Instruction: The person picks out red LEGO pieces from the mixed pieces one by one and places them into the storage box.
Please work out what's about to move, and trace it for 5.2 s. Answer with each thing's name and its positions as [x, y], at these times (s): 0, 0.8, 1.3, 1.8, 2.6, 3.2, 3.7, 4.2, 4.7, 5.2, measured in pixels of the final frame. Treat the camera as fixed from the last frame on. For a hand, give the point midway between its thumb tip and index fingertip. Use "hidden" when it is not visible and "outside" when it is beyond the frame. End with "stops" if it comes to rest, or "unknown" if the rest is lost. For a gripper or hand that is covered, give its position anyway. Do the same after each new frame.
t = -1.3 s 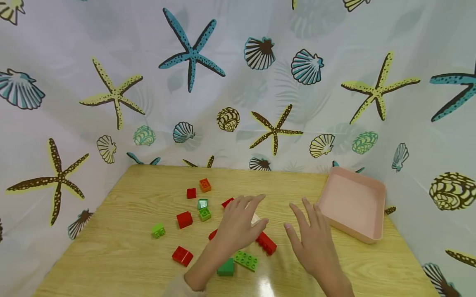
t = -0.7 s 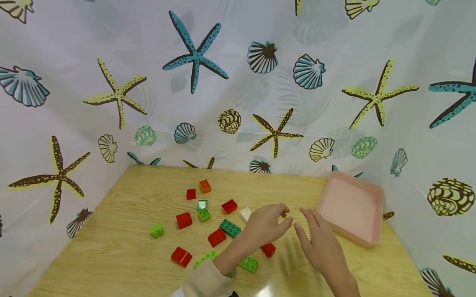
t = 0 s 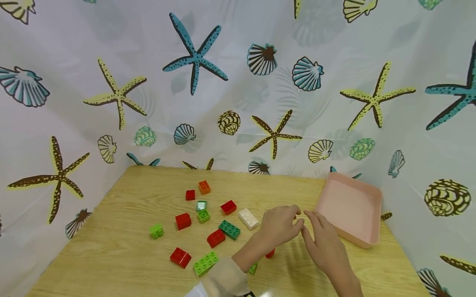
left hand: [299, 214] [308, 215] [310, 213] [307, 214] [309, 211] [311, 209] [311, 210] stops
right hand: [301, 215] [316, 218] [327, 218] [341, 217] [356, 220] [366, 223] [370, 231] [372, 236] stops

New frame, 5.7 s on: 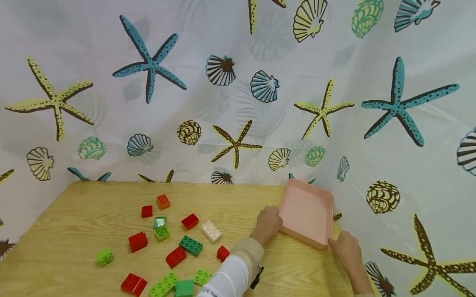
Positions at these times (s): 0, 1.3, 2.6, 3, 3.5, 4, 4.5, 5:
pink plastic storage tray: [306, 214] [306, 212] [295, 209] [293, 208] [289, 207] [283, 208] [278, 211] [275, 216]
left hand: [276, 216] [278, 213] [266, 210] [262, 210] [257, 211] [252, 215] [248, 220] [245, 226]
right hand: [330, 238] [328, 234] [318, 229] [316, 228] [312, 228] [307, 227] [303, 229] [302, 235]

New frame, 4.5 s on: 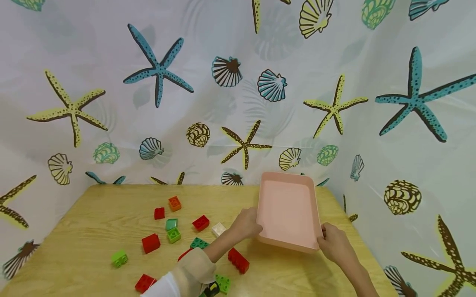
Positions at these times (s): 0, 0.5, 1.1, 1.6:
pink plastic storage tray: [288, 212] [285, 217] [285, 226] [287, 233]
left hand: [258, 221] [255, 227] [256, 240] [256, 247]
right hand: [315, 231] [314, 237] [316, 244] [317, 251]

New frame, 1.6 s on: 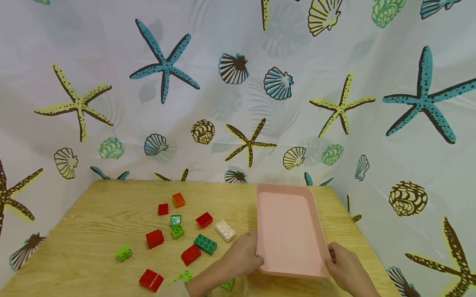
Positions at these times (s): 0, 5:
left hand: [260, 245] [250, 245]

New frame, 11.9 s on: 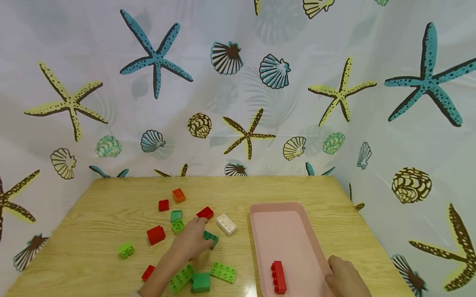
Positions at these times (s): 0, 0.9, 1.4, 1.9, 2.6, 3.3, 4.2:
short red LEGO brick: hidden [197, 245] [197, 246] [198, 245] [210, 239] [232, 238] [263, 239]
left hand: [213, 227] [201, 244] [200, 245] [200, 244] [213, 238] [232, 237] [261, 237]

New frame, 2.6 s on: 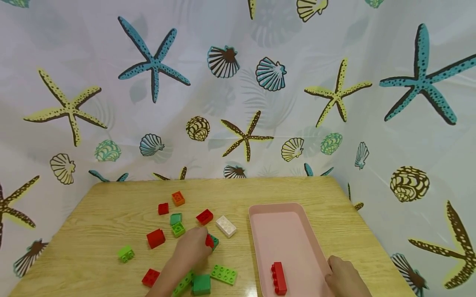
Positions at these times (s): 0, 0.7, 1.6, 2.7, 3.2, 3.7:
short red LEGO brick: [210, 241] [232, 240] [262, 240] [271, 243] [272, 245] [273, 248]
left hand: [212, 241] [232, 239] [260, 238] [269, 242] stops

